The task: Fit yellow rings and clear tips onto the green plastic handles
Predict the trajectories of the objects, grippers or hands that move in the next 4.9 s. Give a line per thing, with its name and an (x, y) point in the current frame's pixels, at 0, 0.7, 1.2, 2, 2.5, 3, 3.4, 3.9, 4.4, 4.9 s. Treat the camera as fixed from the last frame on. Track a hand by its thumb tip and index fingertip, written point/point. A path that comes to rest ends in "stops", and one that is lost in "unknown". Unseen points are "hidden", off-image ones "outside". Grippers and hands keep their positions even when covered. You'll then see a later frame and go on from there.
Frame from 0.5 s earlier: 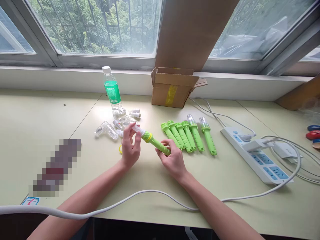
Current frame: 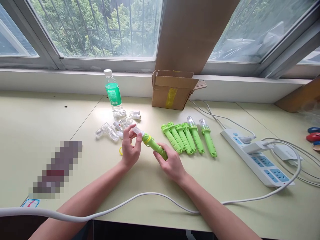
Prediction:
green plastic handle with yellow collar: (155, 146) (156, 147) (156, 146) (156, 147) (157, 147) (158, 148) (163, 145) (163, 144) (158, 145) (155, 151)
white bulb insert with red dot: (138, 132) (140, 133) (140, 133) (141, 133) (141, 134) (143, 134) (152, 128) (154, 126) (146, 130) (139, 138)
left hand: (141, 134)/(136, 125) (145, 136)/(138, 127) (145, 136)/(137, 127) (147, 137)/(139, 128) (146, 137)/(139, 128) (148, 139)/(139, 127) (142, 135)/(139, 123) (136, 137)/(141, 129) unknown
right hand: (155, 153)/(155, 146) (155, 153)/(158, 145) (158, 151)/(156, 149) (158, 151)/(156, 149) (156, 153)/(156, 150) (155, 153)/(155, 149) (160, 150)/(159, 146) (161, 149)/(158, 145) (159, 150)/(157, 142) (155, 157)/(156, 147)

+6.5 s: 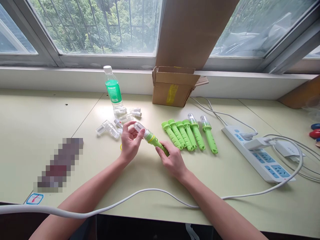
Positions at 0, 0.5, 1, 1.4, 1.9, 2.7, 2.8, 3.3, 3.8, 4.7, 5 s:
left hand: (144, 131)/(137, 124) (145, 132)/(138, 125) (146, 132)/(139, 126) (146, 130)/(141, 126) (147, 131)/(144, 131) (147, 130)/(138, 125) (146, 130)/(138, 124) (146, 130)/(140, 123) (147, 131)/(143, 125) (145, 130)/(142, 127) (145, 130)/(142, 127)

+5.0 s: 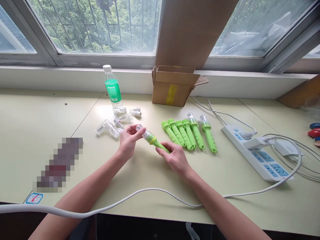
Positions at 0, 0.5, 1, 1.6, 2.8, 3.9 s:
left hand: (145, 129)/(142, 127) (145, 129)/(143, 125) (146, 130)/(147, 130) (147, 130)/(147, 132) (149, 131)/(149, 129) (148, 131)/(148, 133)
right hand: (157, 149)/(157, 148) (157, 148)/(158, 155) (161, 147)/(160, 139) (157, 149)/(157, 145) (159, 147)/(158, 142) (158, 148)/(161, 158)

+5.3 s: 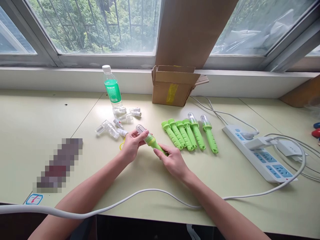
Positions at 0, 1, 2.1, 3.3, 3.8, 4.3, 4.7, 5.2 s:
green plastic handle with yellow collar: (156, 145) (156, 145) (157, 152) (157, 151) (176, 132) (220, 119) (220, 129) (213, 133)
clear plastic tip: (143, 132) (141, 132) (143, 131) (143, 132) (171, 110) (215, 105) (215, 119) (208, 122)
left hand: (148, 132)/(148, 132) (147, 131)/(149, 128) (147, 131)/(148, 131) (147, 131)/(149, 133) (148, 135)/(152, 133) (157, 142)/(157, 139) (158, 143)/(158, 141) (158, 147)/(159, 143)
right hand: (155, 151)/(157, 156) (157, 150)/(155, 143) (158, 148)/(153, 154) (156, 150)/(149, 151) (174, 138)/(172, 131) (218, 127)/(226, 118) (220, 134)/(225, 129) (214, 135)/(217, 131)

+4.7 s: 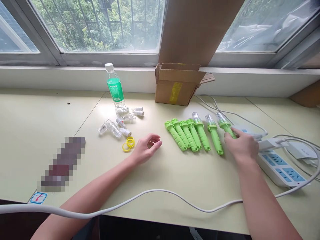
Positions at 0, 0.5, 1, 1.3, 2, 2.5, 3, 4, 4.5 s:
green plastic handle with yellow collar: (229, 130) (221, 134) (221, 138) stops
clear plastic tip: (222, 119) (214, 122) stops
green plastic handle: (175, 135) (175, 135) (175, 135) (175, 135) (168, 136) (162, 137) (164, 137) (164, 136) (162, 138)
yellow ring: (130, 142) (130, 142) (130, 142) (130, 142) (130, 142) (130, 142) (131, 140) (153, 136) (146, 128)
left hand: (162, 143)/(162, 141) (162, 147)/(163, 143) (161, 149)/(163, 144) (161, 149)/(163, 144) (160, 150)/(161, 145) (159, 148)/(159, 144) (142, 147)/(145, 139) (152, 138)/(155, 134) (148, 131)/(147, 125)
right hand: (226, 134)/(232, 129) (220, 135)/(223, 131) (226, 130)/(226, 128) (217, 129)/(219, 124) (170, 144)/(168, 136) (164, 143)/(164, 137) (164, 143)/(165, 139) (165, 143)/(165, 140) (163, 146)/(161, 139)

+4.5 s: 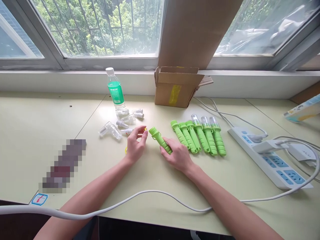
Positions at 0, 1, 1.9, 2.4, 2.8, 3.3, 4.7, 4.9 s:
left hand: (147, 132)/(147, 127) (153, 137)/(152, 130) (154, 137)/(147, 136) (154, 138)/(148, 136) (153, 137)/(148, 137) (156, 141)/(147, 135) stops

